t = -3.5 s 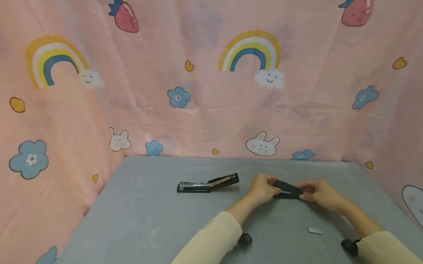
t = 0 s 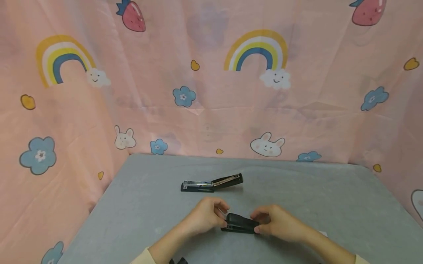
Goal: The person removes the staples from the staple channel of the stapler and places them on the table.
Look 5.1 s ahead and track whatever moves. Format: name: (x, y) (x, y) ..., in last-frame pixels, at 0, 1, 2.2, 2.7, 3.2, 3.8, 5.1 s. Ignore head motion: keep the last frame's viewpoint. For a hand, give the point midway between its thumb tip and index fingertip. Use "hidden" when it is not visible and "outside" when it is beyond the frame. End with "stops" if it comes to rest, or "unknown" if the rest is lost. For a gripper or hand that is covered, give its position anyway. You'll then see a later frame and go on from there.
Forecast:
left hand: (234, 218) (228, 224) (229, 226) stops
right hand: (257, 225) (240, 218) (247, 215) (256, 213) (270, 214) (285, 218) (289, 221)

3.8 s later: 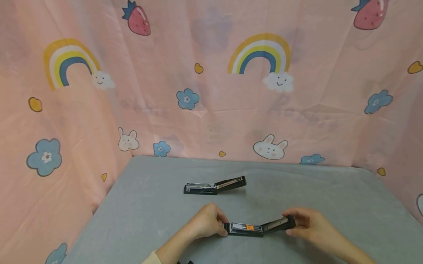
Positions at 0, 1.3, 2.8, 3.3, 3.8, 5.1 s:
black stapler: (250, 230) (250, 230) (244, 231) (241, 231) (240, 231) (236, 232)
right hand: (289, 221) (293, 224) (251, 229) (248, 229) (247, 226) (243, 224)

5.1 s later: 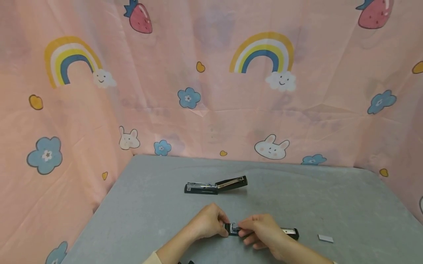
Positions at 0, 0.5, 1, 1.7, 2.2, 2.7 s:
black stapler: (237, 232) (242, 232) (242, 232) (238, 232) (242, 231) (246, 231)
small silver staple strip: (236, 225) (240, 226) (240, 226) (236, 226) (236, 224) (248, 221)
right hand: (244, 224) (250, 225) (250, 226) (245, 225) (244, 224) (254, 220)

